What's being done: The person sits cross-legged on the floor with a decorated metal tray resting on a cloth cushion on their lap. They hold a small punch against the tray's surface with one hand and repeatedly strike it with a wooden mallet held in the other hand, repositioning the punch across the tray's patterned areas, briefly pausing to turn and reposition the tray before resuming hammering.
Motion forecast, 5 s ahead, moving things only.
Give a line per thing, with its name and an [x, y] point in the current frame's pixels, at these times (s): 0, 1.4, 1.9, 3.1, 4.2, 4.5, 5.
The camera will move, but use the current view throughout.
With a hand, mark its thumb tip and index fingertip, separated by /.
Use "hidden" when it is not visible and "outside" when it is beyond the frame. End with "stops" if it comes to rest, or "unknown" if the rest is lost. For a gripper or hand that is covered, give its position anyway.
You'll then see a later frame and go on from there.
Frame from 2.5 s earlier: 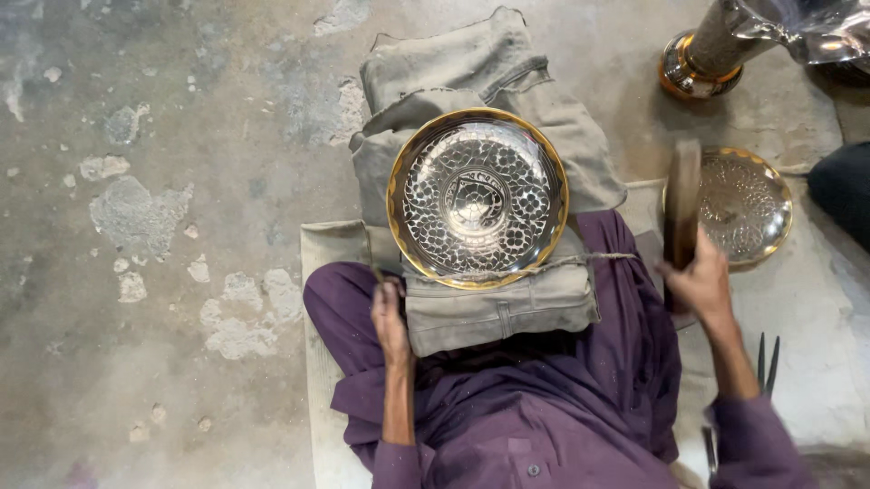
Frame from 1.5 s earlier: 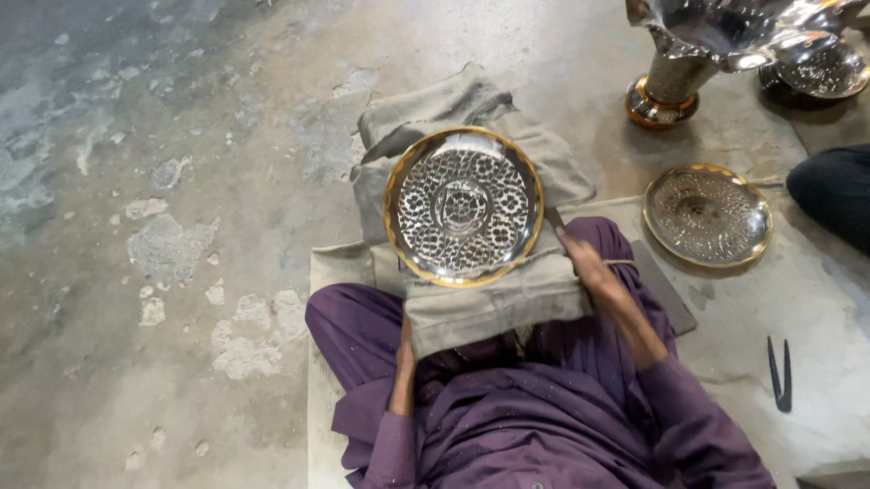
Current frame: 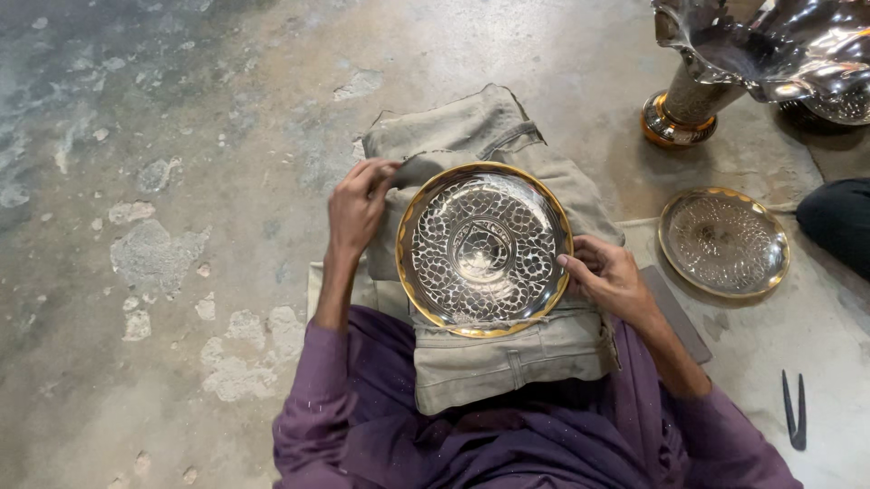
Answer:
small metal punch: hidden [355, 315] [382, 296] [416, 343] [344, 333] [390, 295] [499, 266]
thin twisted rope: [537, 318] [537, 318] [537, 318] [556, 312] stops
left hand: [397, 165]/[404, 160] [376, 304]/[373, 303] [400, 286]/[395, 276] [435, 346]/[435, 330] [366, 329]/[360, 332] [407, 299]/[413, 287] [495, 300]/[500, 258]
right hand: [553, 255]/[547, 241] [615, 290]/[618, 292] [583, 278]/[572, 269] [596, 314]/[608, 321] [629, 281]/[633, 277] [666, 344]/[668, 327] [662, 372]/[681, 350]

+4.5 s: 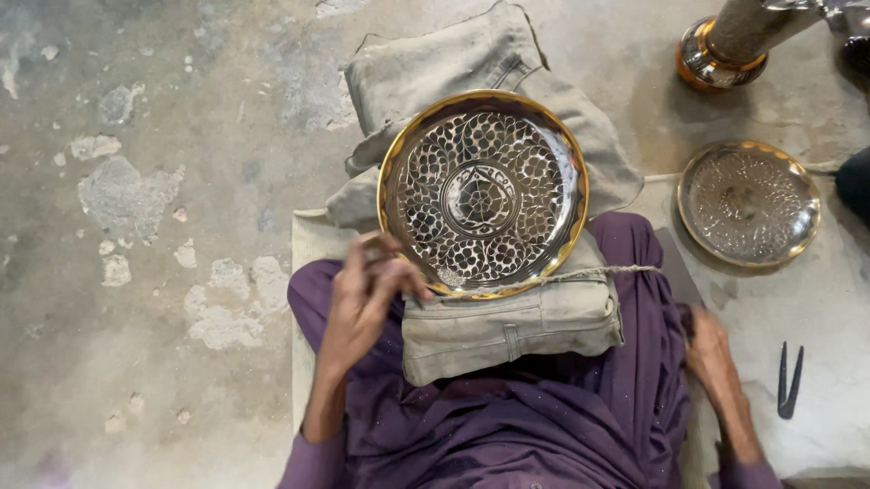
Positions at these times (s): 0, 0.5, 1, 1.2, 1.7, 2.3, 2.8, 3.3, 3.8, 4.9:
wooden stick mallet: hidden [696, 388] [674, 322] [641, 319] [646, 327] [634, 344] [638, 349] [643, 311] [648, 306] [654, 317]
small metal punch: [377, 253] [498, 222] [509, 250] [519, 262] [526, 272] [527, 280] [527, 276] [517, 263] stops
left hand: [395, 258]/[402, 244] [491, 259]/[499, 214] [494, 274]/[520, 237] [490, 280]/[526, 249] [493, 284]/[535, 259] [483, 283]/[527, 267] [493, 286]/[527, 263] [490, 279]/[522, 246] stops
right hand: [666, 306]/[670, 288] [657, 333]/[680, 312] [618, 358]/[629, 342] [593, 365]/[608, 359] [593, 373]/[622, 345] [597, 389]/[619, 363] [589, 388]/[616, 363] [607, 380]/[636, 343] [617, 365]/[646, 333] [604, 368]/[633, 345]

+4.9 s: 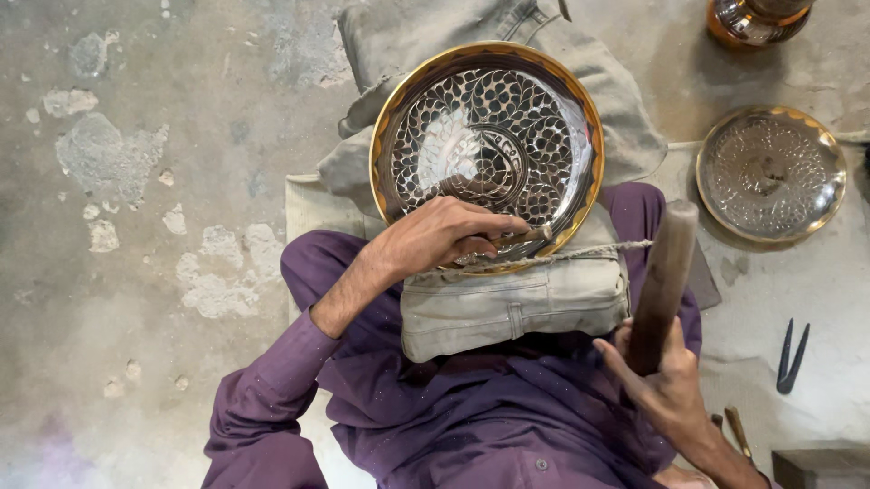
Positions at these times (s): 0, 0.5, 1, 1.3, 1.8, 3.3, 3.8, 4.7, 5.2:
wooden stick mallet: [661, 292] [606, 303] [607, 295] [656, 299] [632, 309] [561, 146] [596, 154] stops
small metal punch: [527, 239] [530, 240] [530, 242] [530, 244] [530, 244] [442, 213] [446, 215] stops
left hand: [495, 251]/[532, 221] [493, 254]/[533, 224] [489, 254]/[532, 226] [489, 257]/[532, 227] [489, 256]/[528, 230] [467, 231]/[434, 197] [468, 230]/[441, 205] stops
right hand: [606, 343]/[637, 320] [597, 354]/[621, 325] [593, 359]/[615, 335] [609, 345]/[639, 325] [599, 355]/[633, 336] [617, 173]/[561, 110] [630, 161]/[549, 128] [633, 161]/[555, 125] [632, 163]/[559, 124]

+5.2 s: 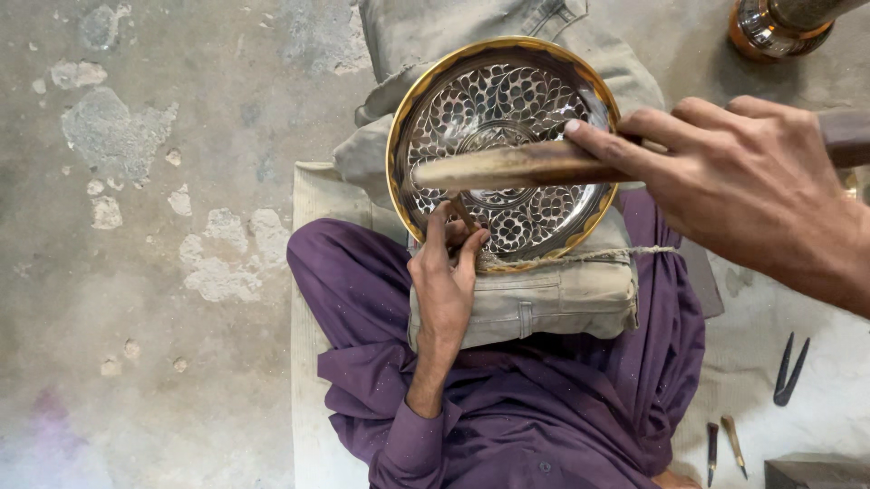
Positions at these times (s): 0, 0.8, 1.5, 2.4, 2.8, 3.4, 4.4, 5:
wooden stick mallet: [612, 159] [588, 145] [632, 163] [567, 132] [644, 151] [632, 149] [633, 163] [636, 173]
small metal punch: [461, 211] [466, 206] [454, 212] [453, 211] [485, 204] [490, 203] [495, 205] [496, 207]
left hand: [480, 233]/[454, 200] [482, 233]/[457, 199] [482, 231]/[447, 199] [479, 229]/[449, 203] [498, 231]/[481, 192] [497, 230]/[483, 186] [500, 234]/[488, 190] [502, 237]/[488, 193]
right hand: [649, 169]/[580, 125] [647, 196]/[604, 106] [666, 174]/[610, 132] [624, 168]/[581, 96] [691, 173]/[642, 117] [696, 196]/[656, 123] [700, 192]/[652, 129] [693, 214]/[658, 153]

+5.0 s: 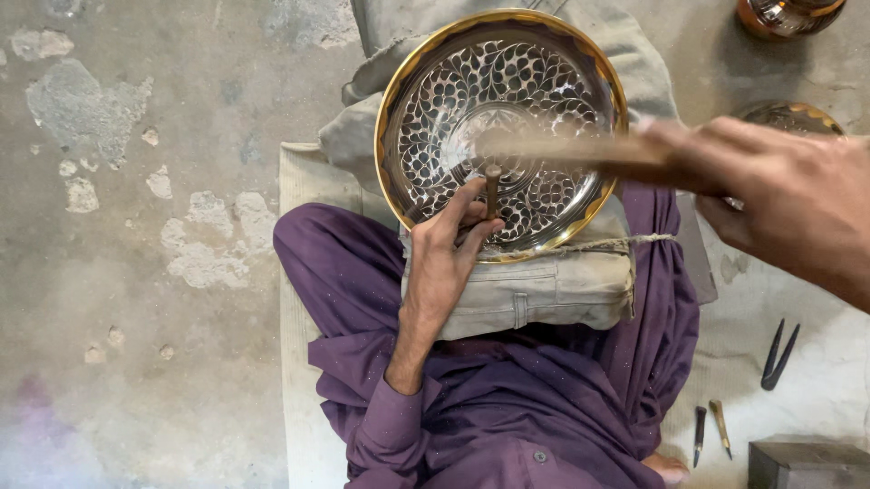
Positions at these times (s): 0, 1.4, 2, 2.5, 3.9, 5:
wooden stick mallet: [636, 158] [650, 141] [642, 168] [642, 170] [643, 139] [579, 119]
small metal punch: [492, 192] [502, 193] [506, 191] [489, 190] [476, 195] [462, 202]
left hand: [497, 223]/[483, 177] [496, 224]/[495, 178] [495, 221]/[496, 174] [494, 218]/[482, 175] [493, 220]/[472, 180] [490, 222]/[460, 194]
right hand: [693, 201]/[660, 137] [687, 213]/[675, 126] [706, 206]/[685, 142] [707, 202]/[675, 144] [707, 149]/[653, 105] [660, 148]/[595, 78]

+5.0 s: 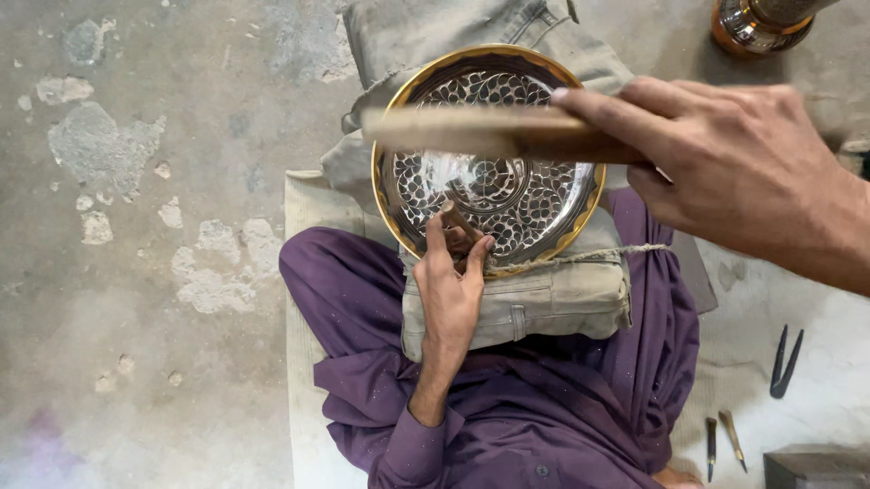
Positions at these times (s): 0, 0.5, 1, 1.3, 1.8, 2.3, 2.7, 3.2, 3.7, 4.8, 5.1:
wooden stick mallet: [564, 137] [557, 130] [560, 130] [600, 164] [607, 164] [593, 155] [573, 156] [695, 153] [683, 230] [710, 216] [613, 252]
small metal punch: [459, 220] [461, 221] [462, 221] [468, 226] [466, 220] [459, 221] [459, 220] [461, 203] [515, 219] stops
left hand: [487, 239]/[457, 213] [489, 239]/[461, 215] [490, 244]/[458, 209] [488, 242]/[460, 208] [486, 241]/[462, 209] [487, 241]/[454, 208] [487, 243]/[456, 214] [470, 231]/[461, 187] [492, 241]/[519, 203] stops
right hand: [643, 161]/[576, 100] [650, 173]/[587, 97] [652, 174]/[600, 102] [651, 164]/[586, 139] [665, 164]/[589, 137] [662, 153]/[589, 126] [635, 151]/[566, 123] [681, 238]/[724, 187] [654, 294]/[669, 273] [649, 278]/[665, 269] [648, 283]/[659, 256]

